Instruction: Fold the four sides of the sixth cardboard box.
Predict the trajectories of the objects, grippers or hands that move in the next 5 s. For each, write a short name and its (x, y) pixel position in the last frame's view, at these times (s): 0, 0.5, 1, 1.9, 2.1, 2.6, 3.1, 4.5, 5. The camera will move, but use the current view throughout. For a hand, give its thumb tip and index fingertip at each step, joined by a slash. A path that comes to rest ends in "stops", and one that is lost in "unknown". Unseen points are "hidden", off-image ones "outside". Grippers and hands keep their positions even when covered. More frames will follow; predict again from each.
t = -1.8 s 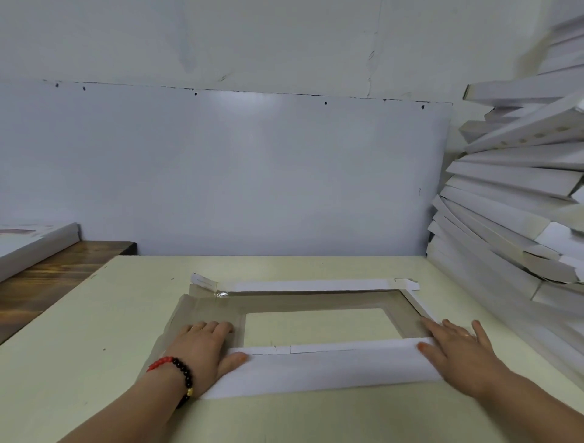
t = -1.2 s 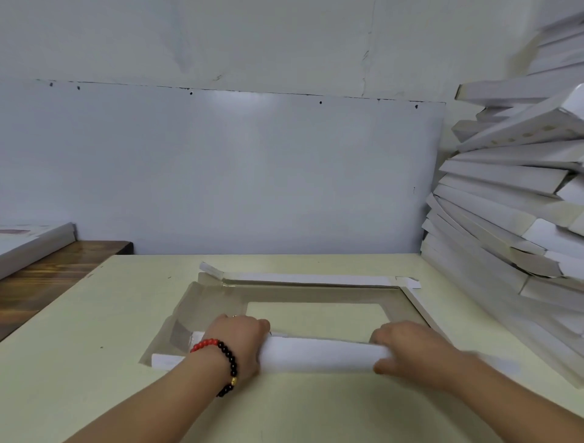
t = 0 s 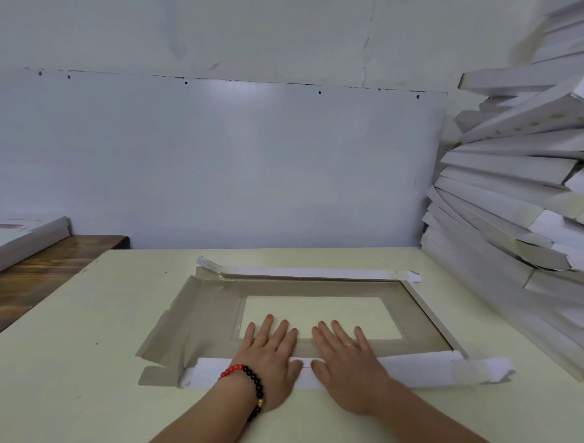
white cardboard box blank with window: (318, 316) (316, 317) (317, 318) (315, 324) (316, 325) (319, 319) (298, 314) (303, 309) (300, 309)
left hand: (298, 356)/(293, 322) (246, 349)/(246, 326) (269, 364)/(278, 361) (253, 362)/(250, 325) (230, 363)/(228, 326) (182, 363)/(200, 347) (341, 390)/(351, 368) (250, 406)/(248, 405) (274, 438)/(262, 401)
right hand: (315, 357)/(315, 322) (402, 360)/(393, 325) (386, 394)/(385, 380) (396, 349)/(390, 319) (423, 349)/(418, 319) (434, 398)/(456, 388) (372, 413)/(378, 410) (414, 413)/(412, 385) (406, 416)/(418, 403)

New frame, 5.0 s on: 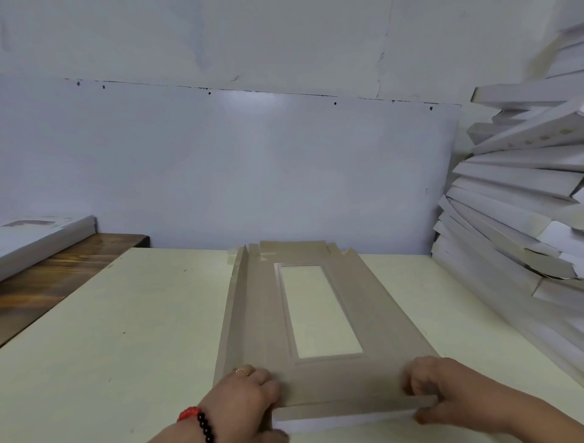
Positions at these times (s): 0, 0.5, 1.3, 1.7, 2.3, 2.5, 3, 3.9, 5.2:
left hand: (288, 427)/(276, 393) (295, 384)/(274, 383) (319, 375)/(320, 356) (323, 424)/(308, 396) outside/(274, 436) (292, 398)/(281, 395) (301, 357)/(280, 309) (279, 347)/(265, 330) outside
right hand: (415, 413)/(427, 401) (398, 365)/(415, 375) (322, 381)/(324, 387) (362, 417)/(355, 383) (404, 438)/(401, 432) (387, 423)/(389, 402) (338, 352)/(344, 339) (383, 349)/(372, 331) (359, 402)/(350, 428)

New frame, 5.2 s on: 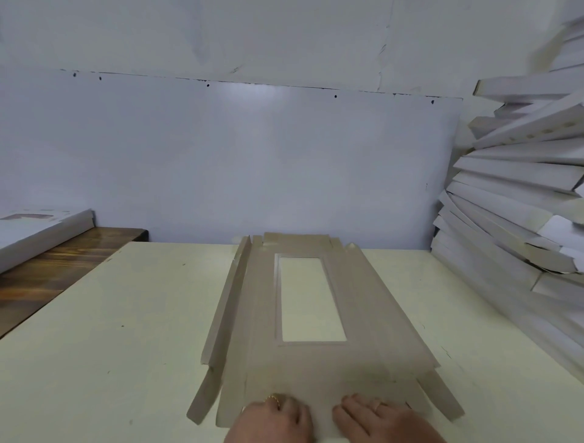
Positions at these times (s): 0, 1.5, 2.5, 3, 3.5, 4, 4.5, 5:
white cardboard box blank with window: (307, 298) (306, 296) (307, 297) (308, 298) (324, 306) (357, 326) (323, 307) (321, 303)
left hand: outside (266, 412)/(255, 412) (275, 346)/(269, 314) (266, 351)/(277, 335) (358, 351)/(315, 358) (300, 382)/(300, 375) (258, 340)/(273, 336) outside/(320, 424)
right hand: (356, 394)/(347, 420) (371, 397)/(369, 389) (358, 348)/(359, 319) (413, 350)/(395, 338) (313, 404)/(305, 393) outside/(278, 394) (402, 405)/(396, 407) (353, 411)/(345, 400)

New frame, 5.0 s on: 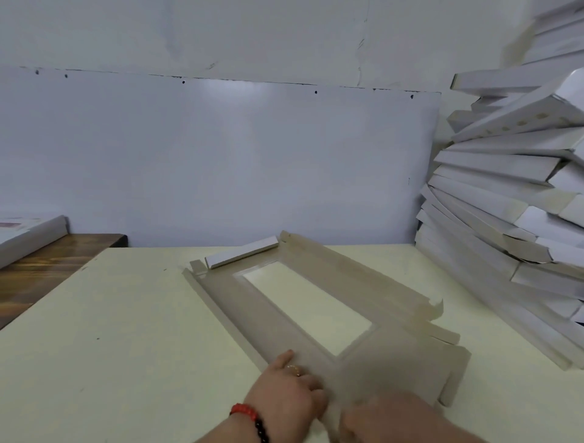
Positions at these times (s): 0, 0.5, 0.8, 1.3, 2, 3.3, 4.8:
left hand: outside/(308, 428) (256, 376)/(290, 371) (291, 442)/(298, 396) (286, 375)/(282, 374) (308, 360)/(303, 320) (296, 351)/(263, 311) (295, 378)/(300, 361)
right hand: (340, 412)/(332, 401) (398, 410)/(395, 391) (374, 417)/(392, 406) (390, 380)/(374, 379) (311, 347)/(311, 314) (371, 325)/(378, 306) (354, 417)/(344, 355)

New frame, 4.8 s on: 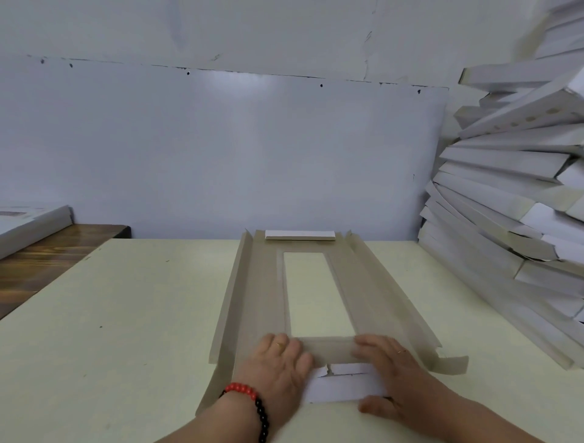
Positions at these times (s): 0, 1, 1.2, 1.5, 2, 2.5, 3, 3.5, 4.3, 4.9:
left hand: (294, 370)/(300, 354) (313, 356)/(310, 329) (311, 355)/(303, 321) (302, 355)/(287, 318) (301, 362)/(273, 321) (291, 381)/(287, 335) outside/(278, 419) (237, 313)/(215, 286) (255, 330)/(250, 320) (249, 326)/(254, 315)
right hand: (352, 410)/(344, 348) (317, 343)/(309, 324) (309, 350)/(308, 319) (351, 347)/(348, 317) (363, 339)/(357, 327) (366, 367)/(361, 330) (370, 413)/(360, 409) (427, 322)/(418, 327) (398, 330)/(389, 332) (383, 326)/(385, 330)

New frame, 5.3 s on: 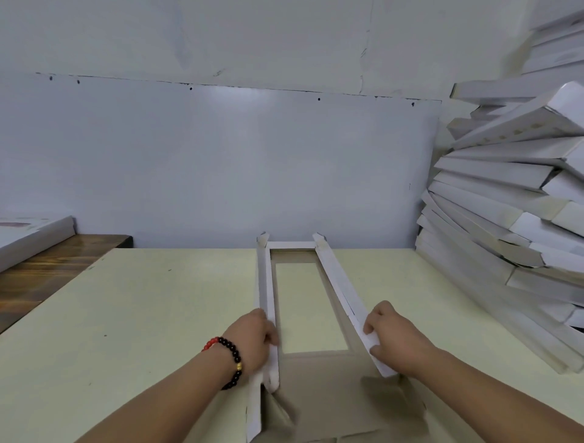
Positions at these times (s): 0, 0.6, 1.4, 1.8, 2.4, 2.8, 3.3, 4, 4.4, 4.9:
left hand: (259, 332)/(275, 338) (237, 402)/(252, 384) (241, 403)/(236, 411) (233, 432)/(254, 416) (249, 441)/outside (263, 400)/(266, 399) (255, 396)/(277, 387) (265, 420)/(270, 402) (258, 365)/(259, 336) (259, 371)/(264, 376)
right hand: (373, 340)/(366, 330) (410, 409)/(395, 406) (422, 414)/(409, 431) (423, 427)/(405, 429) outside/(404, 430) (400, 405)/(371, 361) (393, 414)/(372, 391) (403, 417)/(375, 386) (381, 373)/(380, 367) (378, 352)/(379, 350)

